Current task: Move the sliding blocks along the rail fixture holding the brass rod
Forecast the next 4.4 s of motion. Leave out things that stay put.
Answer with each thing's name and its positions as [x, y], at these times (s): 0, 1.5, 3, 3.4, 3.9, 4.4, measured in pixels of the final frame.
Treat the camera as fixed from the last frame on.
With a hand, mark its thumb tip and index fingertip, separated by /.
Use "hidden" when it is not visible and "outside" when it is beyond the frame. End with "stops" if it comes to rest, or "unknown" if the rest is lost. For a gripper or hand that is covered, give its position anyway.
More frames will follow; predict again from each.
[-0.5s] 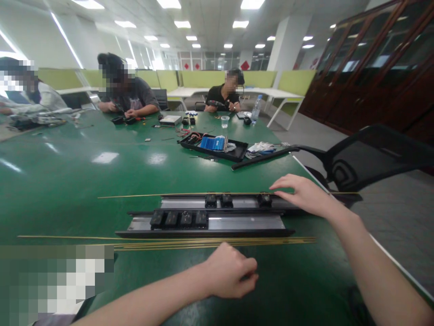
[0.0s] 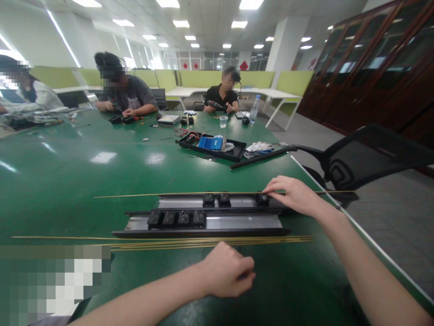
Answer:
right hand: [269, 192]/[264, 195] [268, 193]/[266, 195] [278, 193]/[274, 193] [282, 193]/[278, 193] [288, 193]/[285, 193] [292, 192]/[289, 193]

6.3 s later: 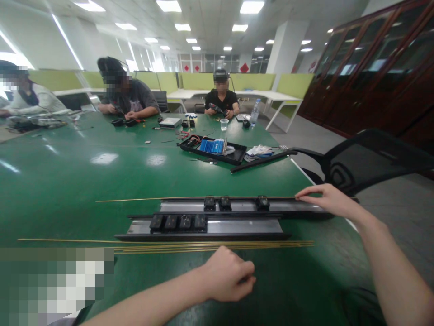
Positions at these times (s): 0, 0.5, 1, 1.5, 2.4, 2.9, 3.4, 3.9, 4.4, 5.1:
right hand: [298, 198]/[295, 199] [300, 198]/[297, 198] [301, 197]/[299, 197] [304, 198]/[302, 197] [310, 198]/[308, 198] [313, 198]/[310, 198] [314, 198]/[312, 198] [317, 197]/[315, 198] [321, 198]/[317, 198] [324, 198]/[323, 198]

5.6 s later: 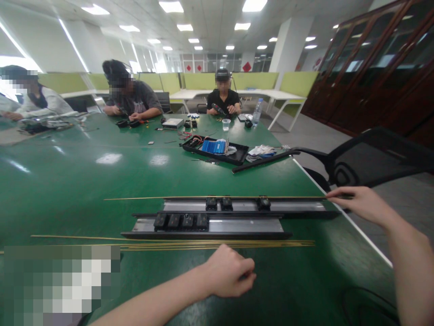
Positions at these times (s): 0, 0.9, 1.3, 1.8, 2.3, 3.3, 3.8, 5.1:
right hand: [327, 198]/[327, 198] [332, 198]/[332, 197] [334, 198]/[335, 198] [336, 198]/[336, 198] [338, 198]/[339, 198] [347, 196]/[352, 196] [353, 196]/[358, 196] [358, 196]/[363, 197]

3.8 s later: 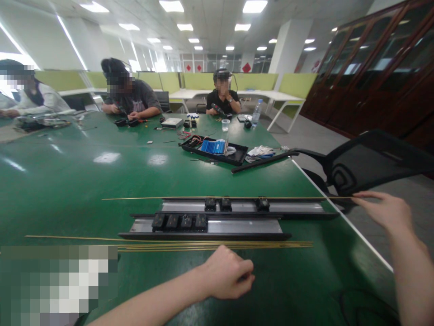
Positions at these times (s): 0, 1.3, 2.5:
right hand: [351, 197]/[357, 198] [356, 197]/[361, 199] [361, 198]/[362, 195]

